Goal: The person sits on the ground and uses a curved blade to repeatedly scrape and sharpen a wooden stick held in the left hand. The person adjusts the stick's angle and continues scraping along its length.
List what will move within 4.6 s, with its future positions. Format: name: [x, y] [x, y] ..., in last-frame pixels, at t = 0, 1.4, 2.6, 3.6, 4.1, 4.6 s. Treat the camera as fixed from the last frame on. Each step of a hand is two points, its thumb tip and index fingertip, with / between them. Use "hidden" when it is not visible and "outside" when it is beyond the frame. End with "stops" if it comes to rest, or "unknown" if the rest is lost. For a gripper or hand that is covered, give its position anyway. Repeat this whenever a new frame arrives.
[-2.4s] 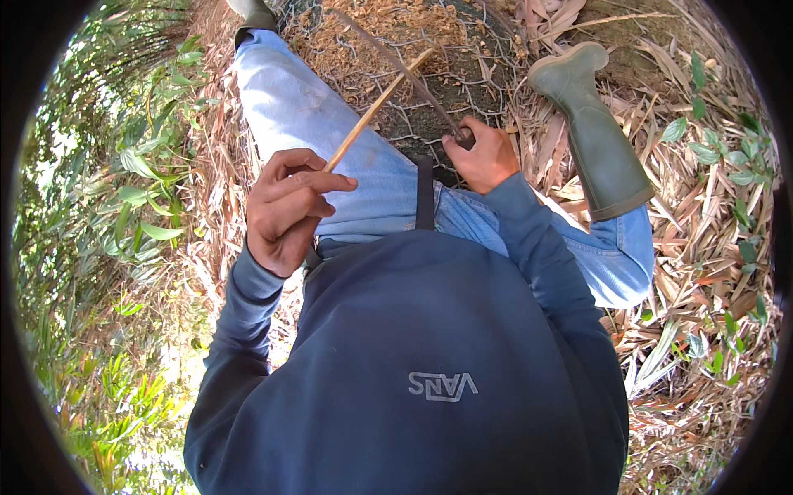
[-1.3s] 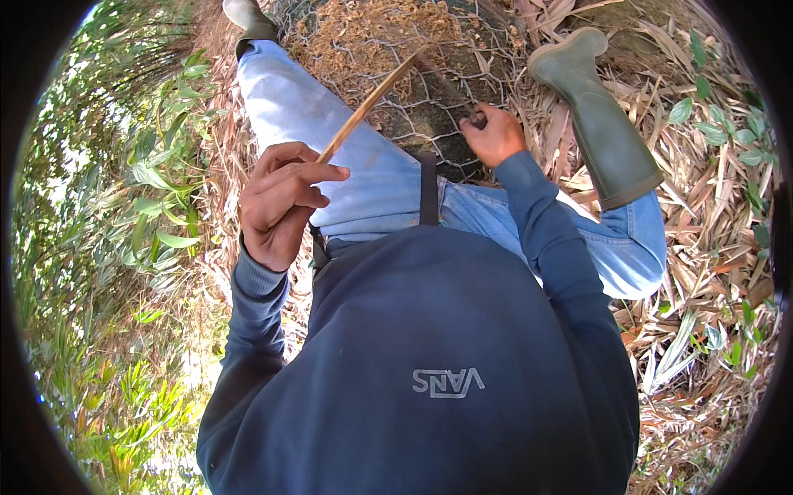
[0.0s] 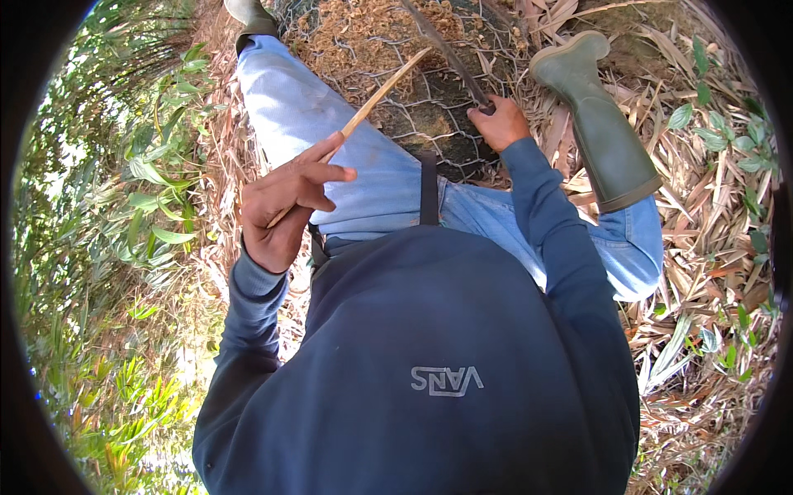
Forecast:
flat wooden stick: [358, 118] [360, 116] [348, 113] [342, 114] [336, 107] [327, 99]
curved metal blade with holes: [446, 52] [392, 70] [398, 70] [438, 67] [415, 69] [404, 72]
left hand: [314, 199]/[325, 209] [318, 180]/[320, 193] [297, 178]/[298, 169] [293, 168]/[295, 162] [275, 167]/[269, 157] [258, 154]/[252, 145]
right hand: [469, 110]/[478, 109] [446, 128]/[457, 119] [451, 124]/[457, 119] [464, 113]/[474, 111] [450, 122]/[458, 116] [451, 127]/[459, 123]

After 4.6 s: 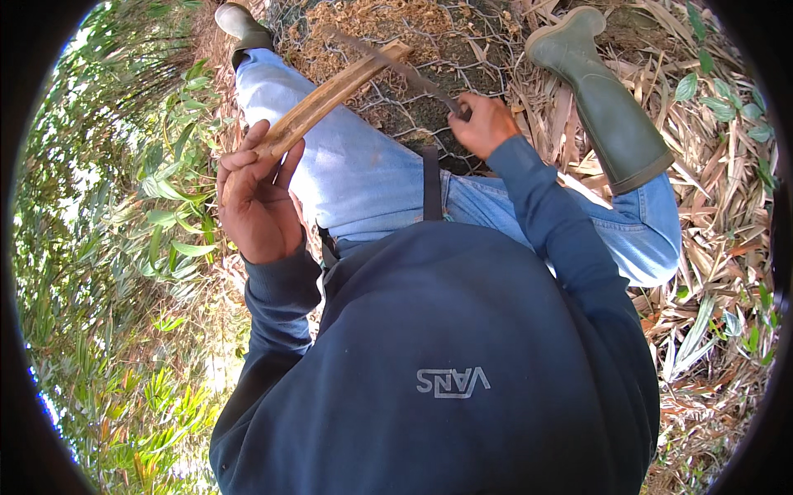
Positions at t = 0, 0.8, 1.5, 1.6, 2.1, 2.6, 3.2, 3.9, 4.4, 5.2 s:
flat wooden stick: [317, 104] [302, 77] [285, 114] [290, 115] [311, 123] [317, 129] [320, 125] [315, 124] [321, 126] [313, 120]
curved metal blade with holes: [399, 67] [414, 67] [419, 61] [422, 68] [303, 128] [331, 105] [350, 86] [366, 84] [400, 54] [389, 64]
left hand: [256, 165]/[249, 157] [212, 124]/[218, 120] [226, 151]/[228, 127] [230, 162]/[239, 141] [276, 169]/[293, 170] [288, 170]/[305, 180] [282, 168]/[299, 179] [274, 166]/[292, 176] [281, 168]/[297, 180] [266, 158]/[280, 155]
right hand: [453, 118]/[461, 113] [463, 117]/[474, 110] [463, 116]/[476, 107] [459, 118]/[472, 113] [407, 164]/[413, 151] [426, 153]/[438, 144] [437, 149]/[444, 140] [444, 137]/[455, 127] [453, 105]/[465, 95] [457, 119]/[462, 111]

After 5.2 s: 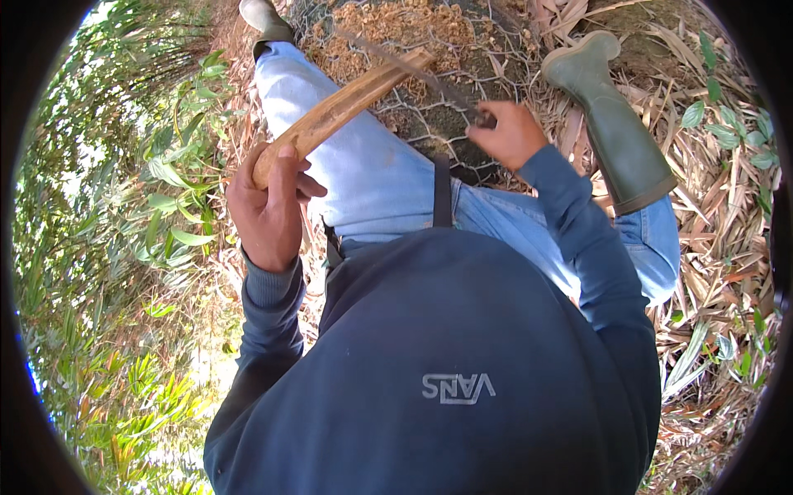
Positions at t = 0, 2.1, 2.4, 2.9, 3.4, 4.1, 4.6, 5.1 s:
flat wooden stick: [337, 111] [333, 116] [343, 129] [350, 116] [351, 116] [352, 116] [356, 111] [356, 108]
curved metal blade with holes: [411, 69] [341, 102] [348, 102] [328, 121] [364, 86] [354, 101] [413, 57] [385, 81]
left hand: [287, 142]/[299, 143] [273, 158]/[315, 179] [281, 180]/[317, 211] [284, 169]/[317, 199] [281, 172]/[316, 199] [276, 175]/[311, 201] [277, 172]/[308, 201] [271, 168]/[304, 197]
right hand: [472, 129]/[477, 122] [420, 167]/[432, 153] [432, 159]/[441, 154] [429, 161]/[442, 153] [443, 144]/[449, 136] [439, 145]/[449, 137] [457, 115]/[466, 109] [449, 131]/[459, 125]

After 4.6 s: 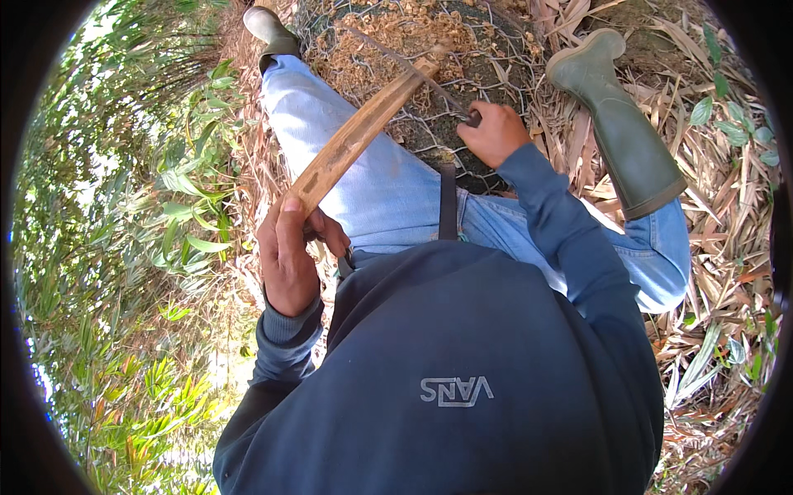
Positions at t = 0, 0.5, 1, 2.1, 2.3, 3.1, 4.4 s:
flat wooden stick: [356, 134] [355, 130] [355, 128] [338, 130] [336, 144] [365, 145] [371, 149]
curved metal blade with holes: [413, 69] [386, 96] [382, 85] [461, 75] [451, 94] [433, 96] [463, 85]
left hand: [283, 197]/[315, 223] [278, 194]/[311, 219] [279, 199]/[312, 223] [260, 184]/[290, 209] [264, 195]/[289, 220] [295, 202]/[317, 229] [305, 206]/[333, 240]
right hand: [459, 126]/[468, 119] [452, 143]/[463, 136] [449, 137]/[457, 128] [496, 129]/[504, 123] [481, 145]/[492, 139] [492, 147]/[500, 142] [509, 142]/[516, 130]

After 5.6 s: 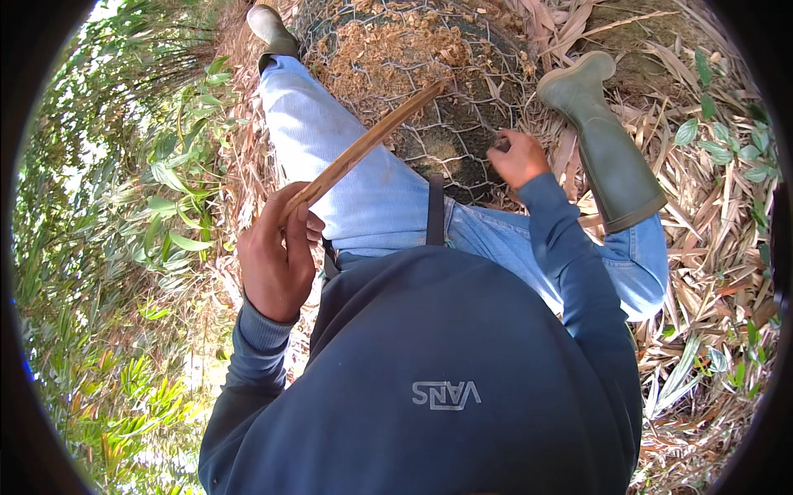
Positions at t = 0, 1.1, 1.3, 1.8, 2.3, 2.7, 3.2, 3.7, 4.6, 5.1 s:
flat wooden stick: [358, 150] [374, 151] [376, 148] [368, 147] [371, 147] [363, 144] [363, 143] [372, 137] [359, 143] [361, 140]
curved metal blade with holes: [468, 99] [464, 111] [457, 86] [384, 117] [411, 106] [343, 146] [394, 99] [376, 155] [438, 104] [385, 109]
left hand: [299, 205]/[307, 188] [315, 226]/[337, 185] [322, 222]/[337, 185] [317, 209]/[327, 183] [321, 216]/[329, 185] [315, 201]/[319, 181] [308, 201]/[311, 182] [298, 207]/[312, 183] [303, 209]/[309, 186] [305, 202]/[307, 185]
right hand: [493, 149]/[499, 142] [485, 161]/[490, 152] [490, 153]/[496, 146] [451, 184]/[461, 176] [470, 161]/[480, 155] [439, 193]/[447, 179] [456, 155]/[462, 145] [463, 185]/[470, 174] [471, 155]/[477, 146] [448, 163]/[457, 155]

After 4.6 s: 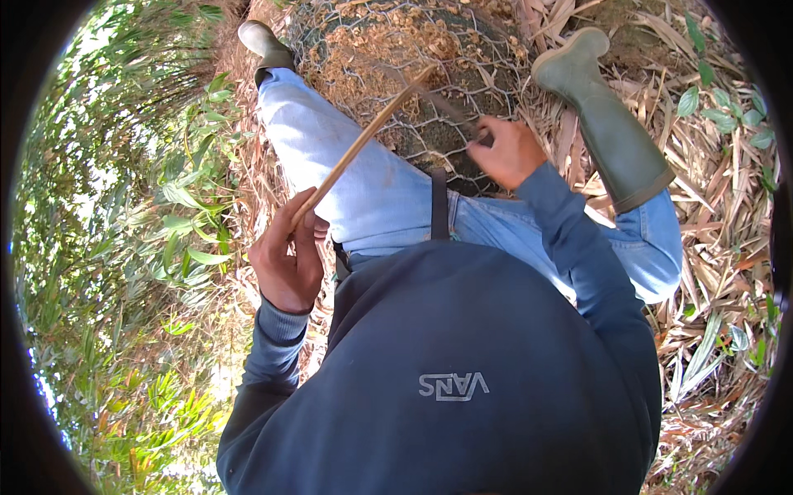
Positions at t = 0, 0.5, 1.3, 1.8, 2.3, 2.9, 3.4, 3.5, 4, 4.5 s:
flat wooden stick: [356, 146] [357, 143] [352, 148] [356, 160] [372, 153] [374, 168] [371, 166] [359, 162] stops
curved metal blade with holes: [434, 99] [382, 109] [419, 105] [467, 76] [379, 208] [440, 87] [451, 79] [462, 68] [406, 101] [425, 102]
left hand: [307, 215]/[311, 193] [308, 209]/[309, 192] [301, 220]/[313, 190] [326, 227]/[327, 194] [347, 238]/[351, 207] [343, 246]/[354, 206] [345, 236]/[349, 203] [335, 225]/[334, 196] [324, 217]/[327, 205] [326, 214]/[326, 197]
right hand: [473, 148]/[478, 138] [450, 158]/[458, 149] [481, 159]/[492, 152] [499, 139]/[511, 137] [458, 205]/[467, 196] [489, 146]/[499, 148] [492, 130]/[500, 130] [495, 124]/[503, 129] [460, 146]/[469, 145] [462, 136]/[474, 134]

